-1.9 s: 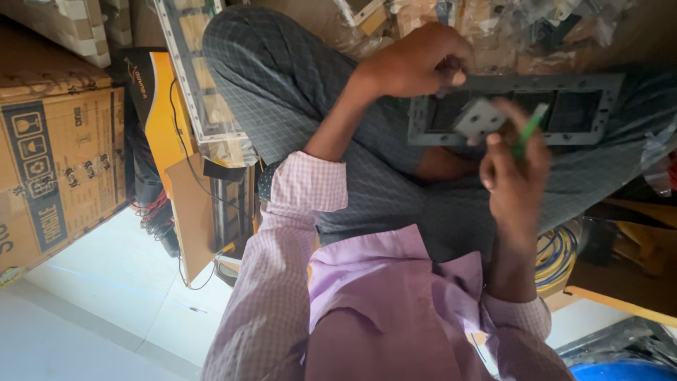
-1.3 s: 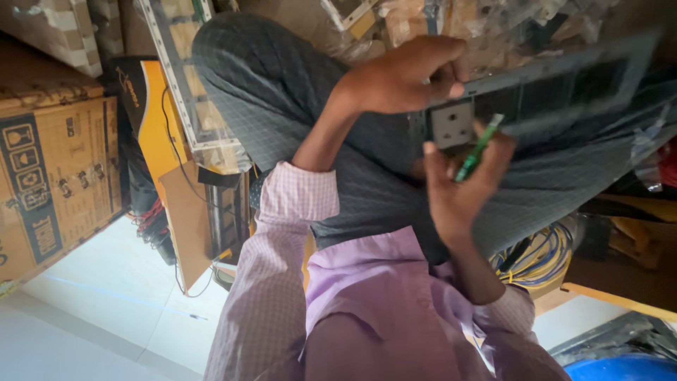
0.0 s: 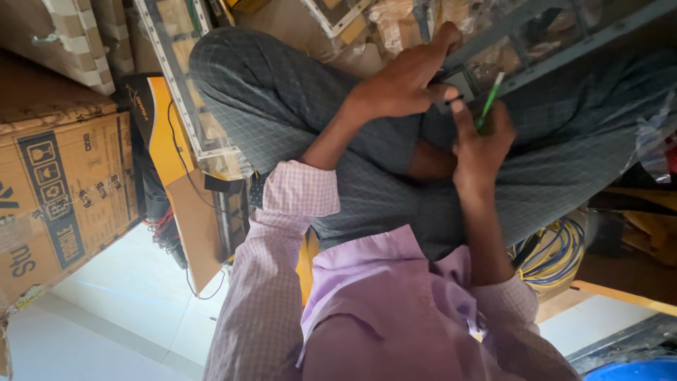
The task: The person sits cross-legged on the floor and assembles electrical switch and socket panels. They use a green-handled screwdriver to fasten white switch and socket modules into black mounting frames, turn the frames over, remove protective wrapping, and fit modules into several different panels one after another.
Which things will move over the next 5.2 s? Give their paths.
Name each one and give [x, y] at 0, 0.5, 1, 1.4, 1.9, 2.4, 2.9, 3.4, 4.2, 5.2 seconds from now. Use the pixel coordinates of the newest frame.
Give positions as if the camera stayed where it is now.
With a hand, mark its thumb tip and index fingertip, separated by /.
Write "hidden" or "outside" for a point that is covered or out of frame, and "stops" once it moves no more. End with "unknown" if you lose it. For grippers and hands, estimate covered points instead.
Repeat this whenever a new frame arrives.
dark grey mounting frame: [552, 44] [549, 35] [547, 43] [487, 113] [491, 64] stops
grey square socket module: [453, 91] [451, 89] [449, 95] [405, 121] [408, 88] stops
green-handled screwdriver: [489, 103] [501, 102] [496, 99] [563, 106] [448, 0] [460, 23] [465, 4] [452, 11] [454, 25] outside
clear plastic socket wrapper: hidden hidden hidden hidden hidden [423, 26] [431, 1] outside outside outside
left hand: [454, 96]/[454, 33] [461, 84]/[450, 34] [454, 79]/[453, 43] [423, 99]/[432, 71] [382, 26]/[370, 10] [407, 28]/[406, 5] outside outside outside outside
right hand: [455, 108]/[470, 113] [463, 101]/[489, 101] [470, 100]/[476, 107] [526, 116]/[523, 123] [432, 27]/[440, 9] [447, 38]/[443, 30] [429, 30]/[442, 11] [440, 23]/[452, 4] [447, 35]/[445, 21] [485, 10]/outside

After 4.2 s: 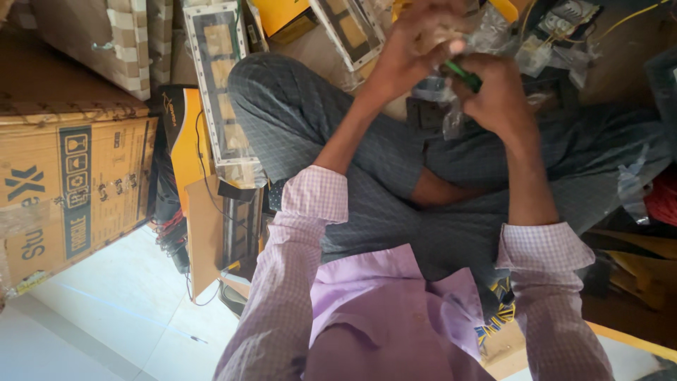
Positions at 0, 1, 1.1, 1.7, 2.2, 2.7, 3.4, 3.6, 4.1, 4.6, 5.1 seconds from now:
grey square socket module: hidden [470, 37] [484, 27] [464, 76] [438, 45] [442, 73] [456, 76] [455, 76] [456, 65] [458, 76] [459, 83]
green-handled screwdriver: [459, 71] [536, 40] [554, 40] [530, 55] [517, 47] [463, 72] [477, 78] [478, 76] [497, 82] [501, 84] [504, 82]
clear plastic socket wrapper: [450, 37] [476, 34] [476, 32] [479, 59] [451, 50] [445, 75] [458, 81] [457, 80] [458, 70] [464, 83] [462, 87]
left hand: [460, 47]/[462, 25] [439, 40]/[438, 42] [418, 28]/[424, 31] [485, 86]/[480, 30] [453, 39]/[450, 22] [449, 36]/[444, 35] [461, 47]/[457, 44] [456, 43]/[454, 42] [448, 33]/[448, 25] [461, 62]/[460, 59] [469, 59]/[463, 58]
right hand: [453, 79]/[451, 68] [486, 62]/[498, 53] [496, 58]/[507, 48] [486, 77]/[489, 74] [484, 55]/[510, 25] [471, 82]/[469, 62] [478, 69]/[480, 68] [474, 74]/[478, 78] [476, 82]/[486, 70] [469, 75]/[471, 70] [465, 84]/[465, 81]

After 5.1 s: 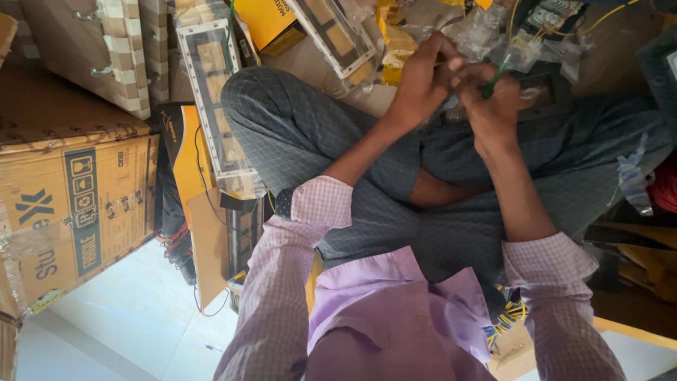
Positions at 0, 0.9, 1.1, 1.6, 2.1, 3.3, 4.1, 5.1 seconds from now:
dark grey mounting frame: [491, 105] [491, 105] [491, 105] [491, 105] [491, 105] [491, 105] [491, 105] [502, 64]
grey square socket module: [449, 83] [450, 85] [468, 76] [473, 76] [459, 72] [463, 184] [544, 109] [589, 84]
green-handled screwdriver: [494, 78] [487, 70] [519, 60] [549, 58] [523, 65] hidden [421, 150] [421, 150]
clear plastic socket wrapper: [452, 87] [450, 87] [478, 63] [481, 67] [463, 85] hidden hidden hidden
left hand: [456, 58]/[450, 58] [455, 43]/[454, 39] [475, 80]/[465, 45] [473, 73]/[467, 44] [454, 52]/[466, 45] [458, 202]/[475, 172] [486, 123]/[501, 97] [471, 83]/[476, 56]
right hand: [455, 83]/[454, 80] [470, 65]/[483, 64] [487, 62]/[496, 72] [510, 58]/[515, 71] [490, 57]/[492, 75] [599, 57]/[618, 40] [524, 129]/[565, 97] [581, 105]/[614, 79]

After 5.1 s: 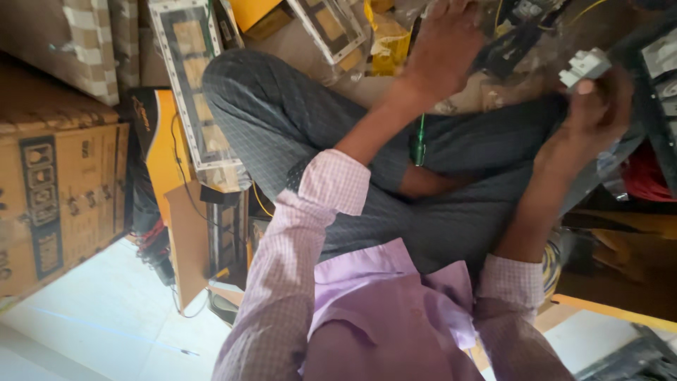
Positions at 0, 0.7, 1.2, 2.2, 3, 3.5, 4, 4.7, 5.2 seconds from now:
dark grey mounting frame: [497, 51] [479, 67] [464, 77] [446, 86] [439, 81] [454, 78] [456, 82] [459, 78] [455, 84]
grey square socket module: [584, 69] [524, 70] [515, 79] [496, 86] [483, 79] [484, 79] [494, 76] [499, 71] [494, 75]
left hand: [466, 70]/[472, 42] [467, 59]/[497, 26] [507, 73]/[496, 30] [499, 78]/[495, 56] [483, 69]/[492, 40] [483, 46]/[490, 28] [499, 58]/[505, 39] [492, 45]/[505, 25] [498, 66]/[500, 41]
right hand: [577, 89]/[606, 65] [508, 81]/[539, 61] [501, 79]/[529, 71] [483, 98]/[523, 72] [481, 92]/[519, 68] [471, 92]/[506, 70] [495, 101]/[509, 63] [484, 89]/[516, 65] [479, 96]/[509, 62]

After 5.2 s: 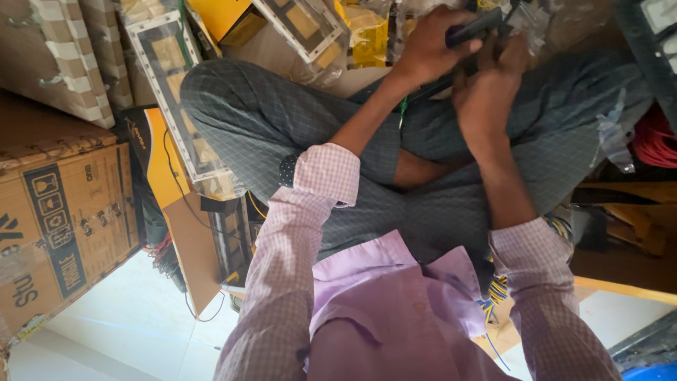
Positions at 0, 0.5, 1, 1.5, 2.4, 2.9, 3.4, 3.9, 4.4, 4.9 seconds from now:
dark grey mounting frame: [436, 66] [443, 57] [443, 59] [441, 57] [439, 60] [438, 64] [433, 67] [435, 65] [442, 65] [423, 72]
grey square socket module: [476, 51] [481, 41] [478, 36] [480, 38] [475, 40] [474, 40] [467, 40] [469, 42] [478, 45] [462, 38]
green-handled screwdriver: [403, 106] [403, 106] [403, 106] [403, 106] [403, 106] [403, 106] [403, 106] [403, 106] [403, 106] [426, 83]
left hand: [480, 41]/[480, 13] [476, 33]/outside [464, 49]/outside [470, 47]/outside [466, 31]/[464, 5] [474, 66]/[464, 7] [468, 55]/[460, 1] [469, 62]/[459, 17] [465, 54]/[468, 12] unknown
right hand: [464, 75]/[490, 35] [481, 55]/[499, 25] [481, 49]/[501, 25] [493, 42]/[505, 26] [478, 53]/[500, 35] [483, 53]/[500, 34] [484, 48]/[491, 42] [482, 50]/[491, 44] [490, 39]/[509, 33] [549, 42]/[513, 34]

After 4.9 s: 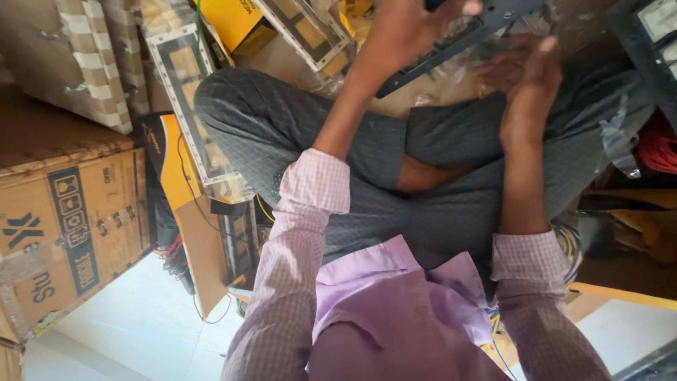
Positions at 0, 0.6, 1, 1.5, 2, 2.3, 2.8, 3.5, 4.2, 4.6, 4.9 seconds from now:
dark grey mounting frame: [426, 77] [393, 87] [403, 175] [412, 158] stops
grey square socket module: hidden [332, 151] [346, 154] [360, 156] stops
grey square socket module: [462, 44] [429, 29] [455, 176] [464, 160] stops
green-handled screwdriver: [433, 80] [461, 50] [479, 30] outside [469, 5] [473, 6] outside outside [491, 8] [473, 23] [473, 31]
clear and yellow plastic bag: hidden hidden [400, 39] [400, 39] [424, 44] [435, 43] [454, 48] [432, 61] stops
small plastic-wrapped switch module: hidden hidden hidden hidden hidden hidden hidden [444, 30] [448, 31] [439, 42] [438, 60]
right hand: [548, 47]/[513, 41] [433, 63]/[438, 50] [472, 44]/[486, 32] [537, 24]/[537, 28] [439, 36]/[459, 20] [450, 27]/[462, 24] [495, 11]/[498, 7] [539, 5]/outside [471, 28]/[475, 25] [455, 42]/[458, 37] [447, 48]/[455, 45]

